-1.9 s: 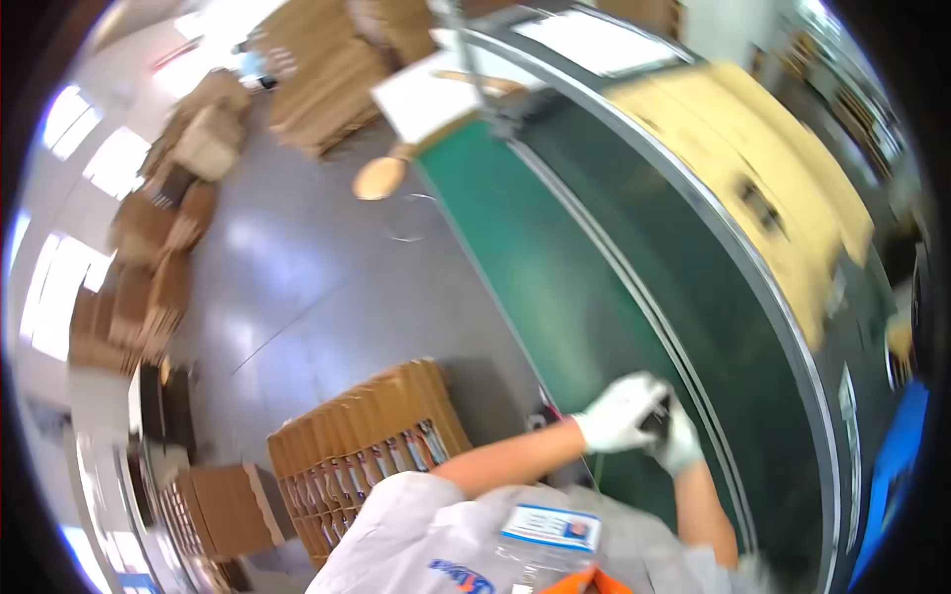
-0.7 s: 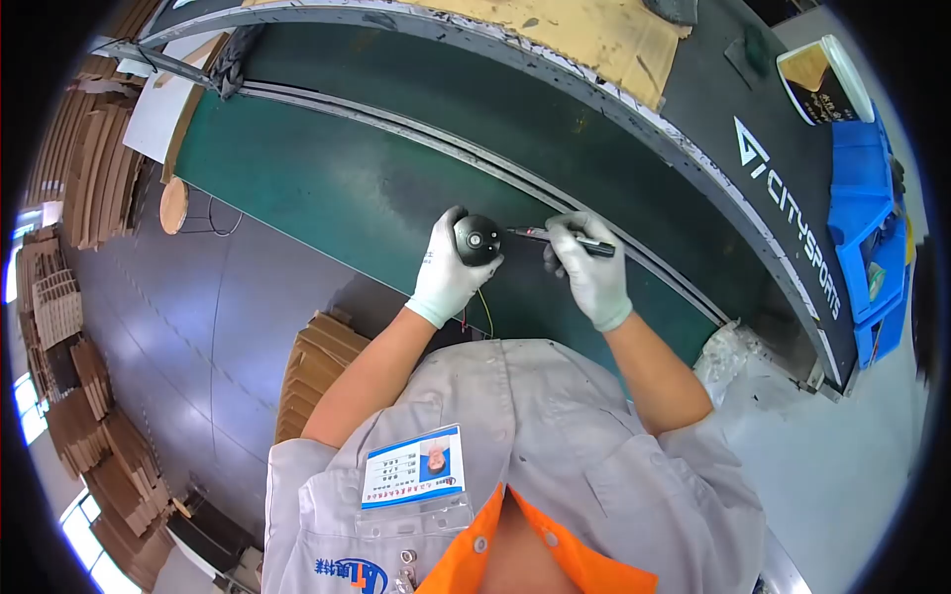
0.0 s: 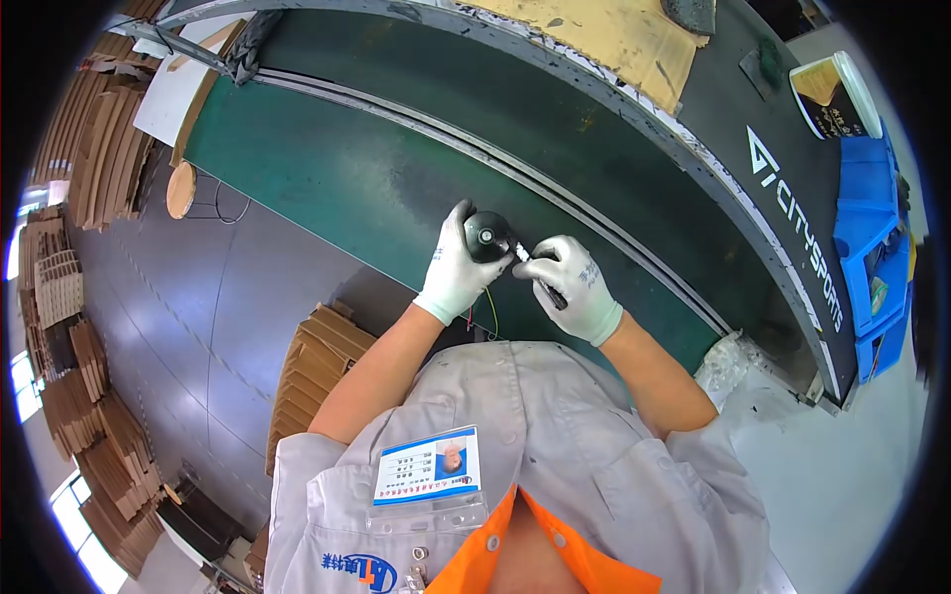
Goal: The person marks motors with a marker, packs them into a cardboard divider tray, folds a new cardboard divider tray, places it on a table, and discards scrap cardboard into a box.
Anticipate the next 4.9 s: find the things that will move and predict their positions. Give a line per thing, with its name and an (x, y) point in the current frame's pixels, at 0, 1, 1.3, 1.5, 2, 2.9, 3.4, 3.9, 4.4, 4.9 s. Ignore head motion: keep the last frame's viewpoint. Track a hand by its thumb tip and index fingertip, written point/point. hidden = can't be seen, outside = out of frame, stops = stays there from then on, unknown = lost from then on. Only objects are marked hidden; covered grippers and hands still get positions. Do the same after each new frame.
grey and black motor with wires: (486, 238) (502, 235) (482, 245) (480, 297) (431, 429) (434, 591) (429, 584) (377, 546) (367, 520) (366, 516)
black marker pen: (539, 276) (583, 148) hidden hidden hidden hidden hidden hidden hidden hidden
left hand: (509, 258)/(466, 203) (458, 248)/(483, 270) (451, 237)/(506, 238) (465, 272)/(494, 267) (408, 437)/(417, 413) outside outside/(438, 590) (427, 575)/(429, 570) (428, 564)/(428, 561) (426, 561)/(424, 558)
right hand: (541, 281)/(525, 271) (561, 150)/(571, 92) (477, 202)/(468, 219) (486, 305)/(473, 284) (430, 422)/(424, 402) outside/(434, 587) (433, 581)/(434, 574) (382, 550)/(372, 544) (364, 521)/(364, 521) (358, 516)/(354, 513)

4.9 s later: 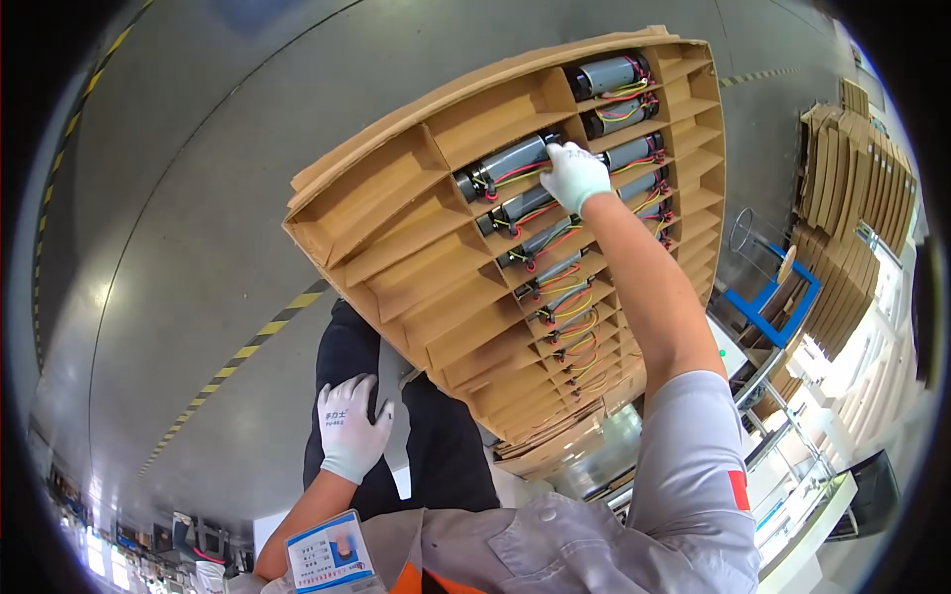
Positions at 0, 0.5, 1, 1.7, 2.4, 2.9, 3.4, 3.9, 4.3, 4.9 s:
grey and black motor with wires: (508, 163) (508, 163) (505, 165) (508, 166) (522, 178) stops
left hand: (388, 405)/(372, 379) (391, 408)/(374, 382) (390, 406)/(374, 378) (391, 406)/(375, 384) (382, 418)/(369, 398) (391, 284)/(374, 269) (389, 278)/(378, 264) (436, 354)/(443, 328) (403, 326)/(408, 308) (457, 418)/(450, 412)
right hand: (548, 174)/(555, 159) (560, 169)/(556, 165) (551, 152)/(550, 147) (520, 198)/(553, 166) (521, 208)/(514, 186) (461, 431)/(462, 422) (489, 429)/(485, 425) (479, 393)/(480, 389) (465, 379)/(470, 368) (510, 447)/(502, 444)

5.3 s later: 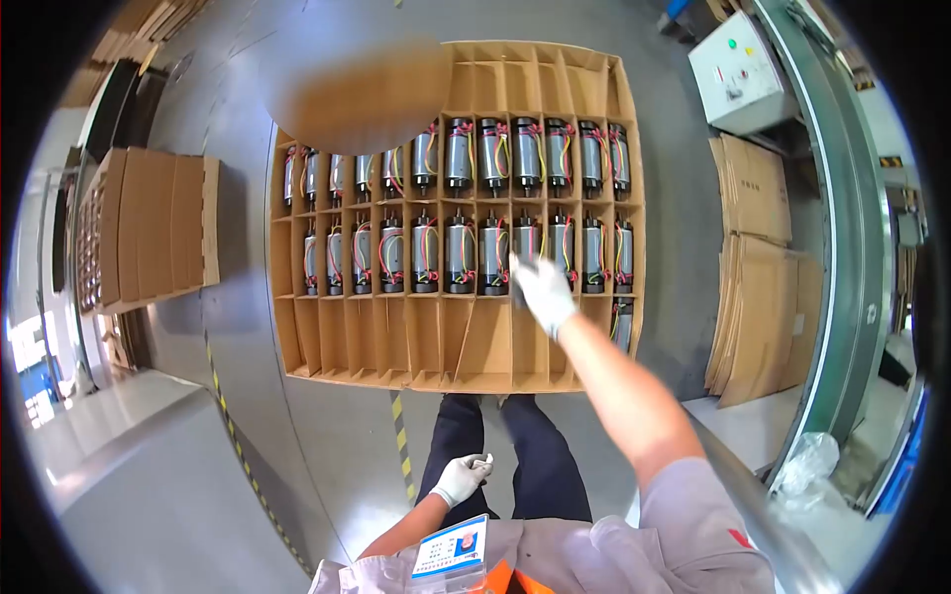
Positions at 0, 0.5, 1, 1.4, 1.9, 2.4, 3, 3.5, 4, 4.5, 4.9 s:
left hand: (492, 464)/(490, 461) (430, 415)/(432, 429) (430, 206)/(432, 202) (418, 266)/(417, 271) (392, 279)/(380, 279) (446, 428)/(439, 420) (461, 428)/(451, 420) (460, 422)/(451, 416) (457, 420)/(448, 413) stops
right hand: (511, 261)/(514, 268) (457, 259)/(483, 244) (531, 434)/(540, 429) (530, 444)/(539, 435) (540, 439)/(546, 436) (621, 360)/(618, 359) (608, 364)/(608, 359) (607, 364)/(612, 356) (606, 366)/(607, 355) (603, 369)/(603, 366) (614, 369)/(611, 366)

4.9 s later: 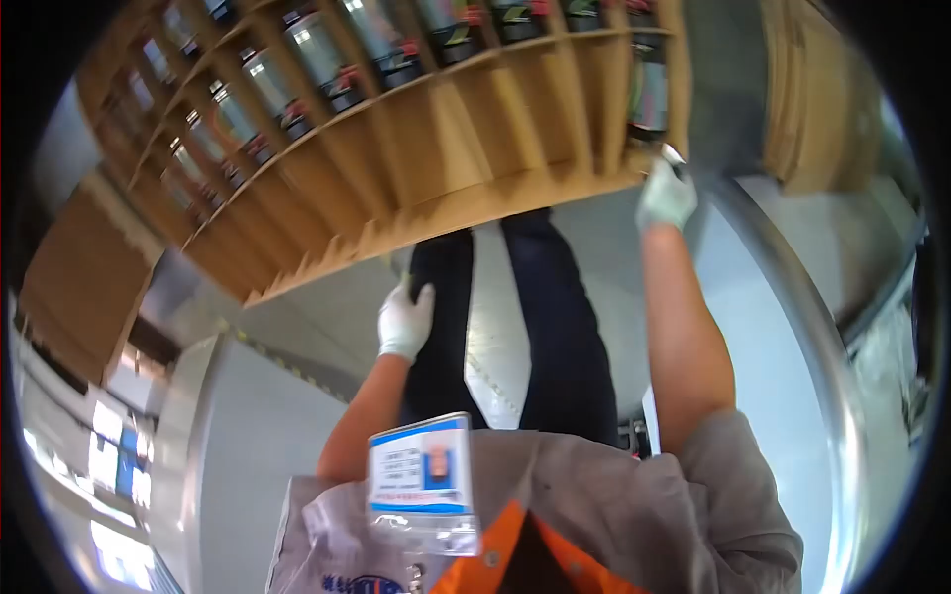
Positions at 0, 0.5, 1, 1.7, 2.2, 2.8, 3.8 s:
left hand: (425, 288)/(410, 280) (418, 298)/(407, 288) (388, 314)/(379, 299) (391, 317)/(392, 310) unknown
right hand: (658, 156)/(651, 151) (381, 241)/(385, 210) (586, 340)/(602, 318) (807, 358)/(815, 318) unknown

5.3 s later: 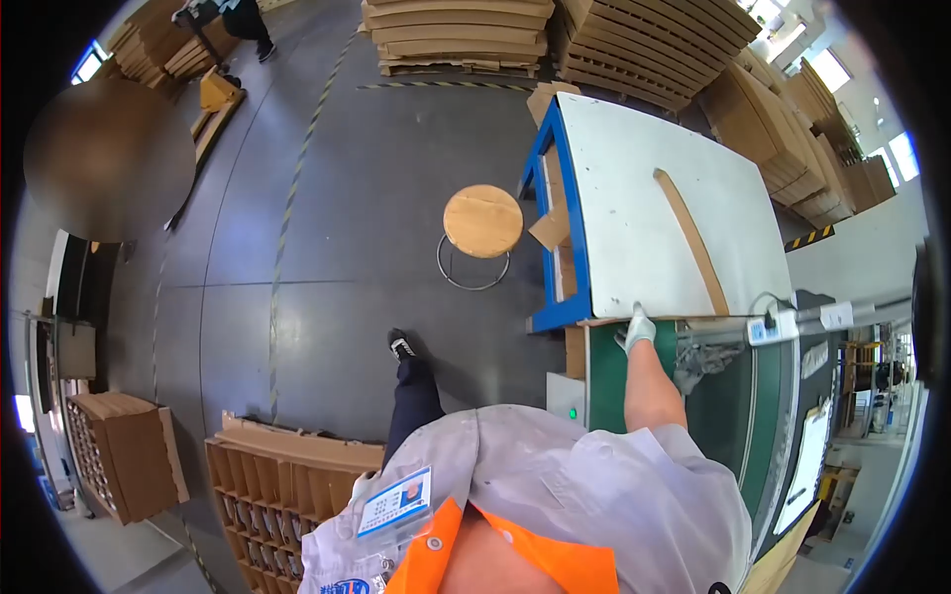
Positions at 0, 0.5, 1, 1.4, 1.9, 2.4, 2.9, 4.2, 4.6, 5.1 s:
long folded cardboard strip: (695, 241) (660, 133) (444, 13) outside outside outside outside outside outside outside
left hand: (383, 468)/(380, 470) (285, 205)/(279, 207) (366, 10)/(356, 7) outside outside outside outside outside outside outside
right hand: (637, 300)/(632, 312) (566, 201)/(572, 206) (479, 71)/(486, 66) (436, 21)/(438, 17) outside outside outside outside outside outside

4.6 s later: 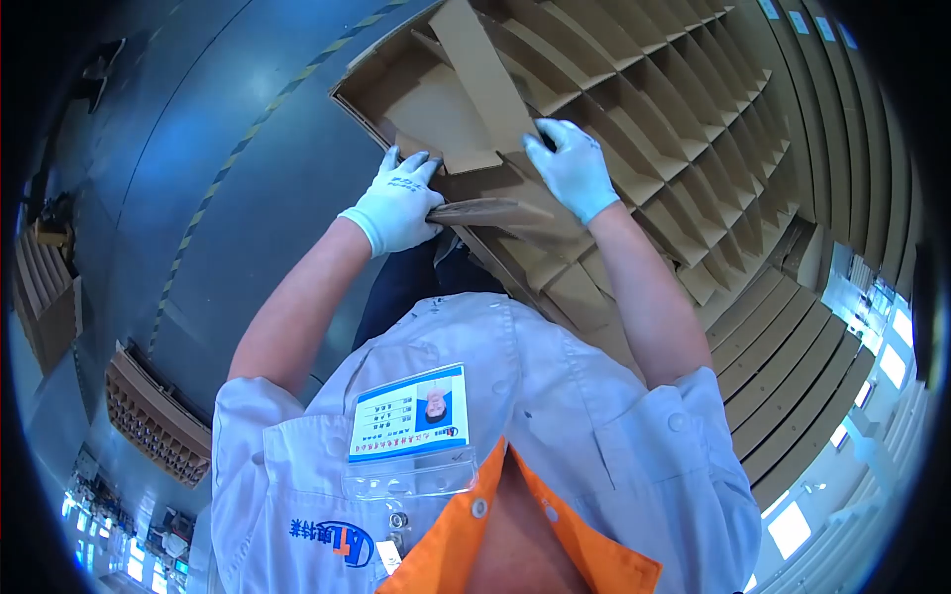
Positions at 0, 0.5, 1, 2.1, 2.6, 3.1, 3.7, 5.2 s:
long folded cardboard strip: (453, 214) (450, 210) (454, 205) (457, 168) (440, 156) (440, 146) (374, 174) (436, 216)
slotted cardboard divider strip: (484, 77) (456, 90) (461, 83) (520, 46) (451, 92) (453, 62) (479, 85) (479, 85)
left hand: (431, 228)/(434, 205) (427, 219)/(435, 198) (443, 214)/(445, 193) (483, 159)/(480, 144) (469, 141)/(462, 134) (461, 131)/(456, 122) (391, 142)/(388, 137) (426, 167)/(431, 157)
right hand: (528, 138)/(538, 123) (514, 159)/(525, 156) (515, 144)/(520, 138) (540, 130)/(530, 128) (538, 135)/(537, 140) (534, 142)/(538, 138) (456, 198)/(449, 182) (506, 202)/(504, 174)

